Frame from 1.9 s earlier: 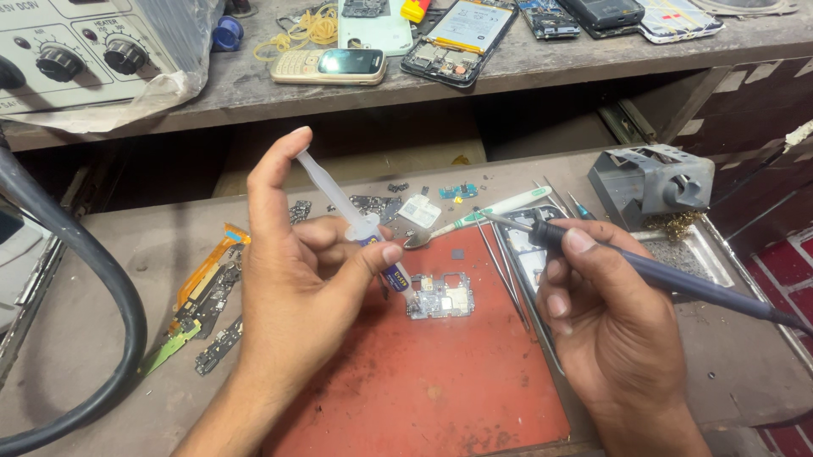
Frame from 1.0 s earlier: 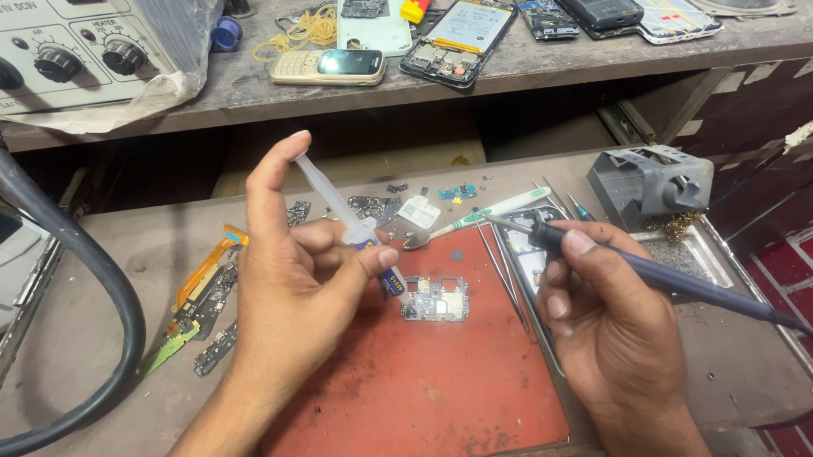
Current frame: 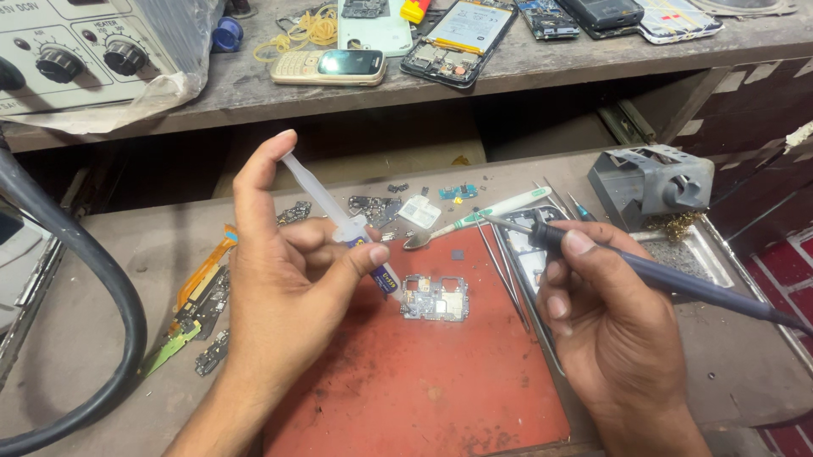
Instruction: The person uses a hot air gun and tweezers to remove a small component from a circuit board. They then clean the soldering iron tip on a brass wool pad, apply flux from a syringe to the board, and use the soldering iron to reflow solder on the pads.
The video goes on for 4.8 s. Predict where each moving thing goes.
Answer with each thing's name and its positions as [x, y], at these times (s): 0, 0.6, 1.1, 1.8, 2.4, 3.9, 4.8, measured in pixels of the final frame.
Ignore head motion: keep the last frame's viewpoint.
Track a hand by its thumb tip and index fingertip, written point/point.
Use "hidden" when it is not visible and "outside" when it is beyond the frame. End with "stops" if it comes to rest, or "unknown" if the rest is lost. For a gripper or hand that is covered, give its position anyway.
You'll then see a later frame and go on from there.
flux syringe with purple label: [351, 230] [356, 229] [356, 228] [326, 181] [416, 205] [387, 223] [387, 223]
blue-handled soldering iron: [642, 269] [642, 269] [642, 269] [646, 271] [673, 276] [699, 282] [641, 304]
metal tweezers: [504, 278] [504, 278] [504, 278] [504, 278] [504, 278] [513, 287] [379, 259]
small phone circuit board with two cutouts: [434, 300] [434, 300] [434, 300] [434, 300] [434, 300] [467, 303] [450, 303]
left hand: [373, 246]/[284, 138] [378, 248]/[292, 139] [378, 246]/[291, 138] [347, 199]/[215, 65] [378, 210]/[404, 184] [478, 269]/[500, 263] [393, 286]/[393, 261]
right hand: [583, 243]/[563, 236] [583, 244]/[562, 235] [583, 243]/[561, 236] [586, 244]/[566, 233] [631, 241]/[599, 229] [651, 243]/[617, 230] [574, 290]/[558, 269]

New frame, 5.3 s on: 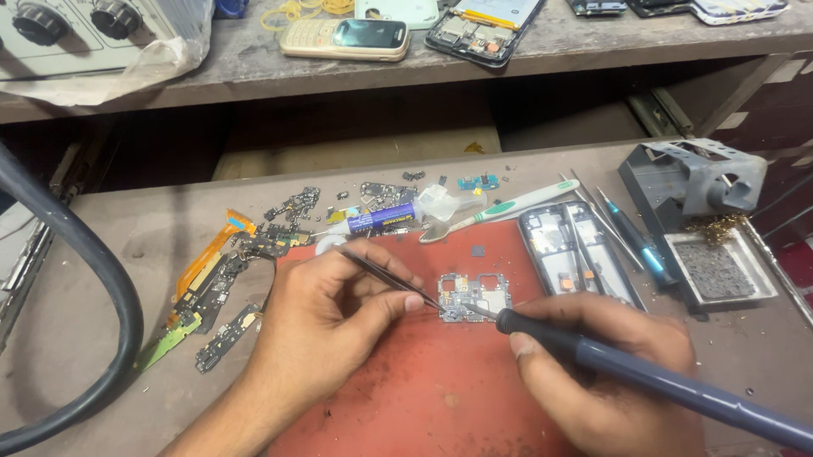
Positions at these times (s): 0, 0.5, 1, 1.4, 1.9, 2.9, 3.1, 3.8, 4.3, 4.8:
blue-handled soldering iron: [616, 363] [582, 398] [586, 390] [615, 324] [602, 332] [597, 338] stops
right hand: [525, 345]/[527, 317] [514, 365]/[519, 334] [519, 368]/[519, 329] [546, 332]/[537, 299] [535, 339]/[538, 316] [529, 344]/[528, 320] stops

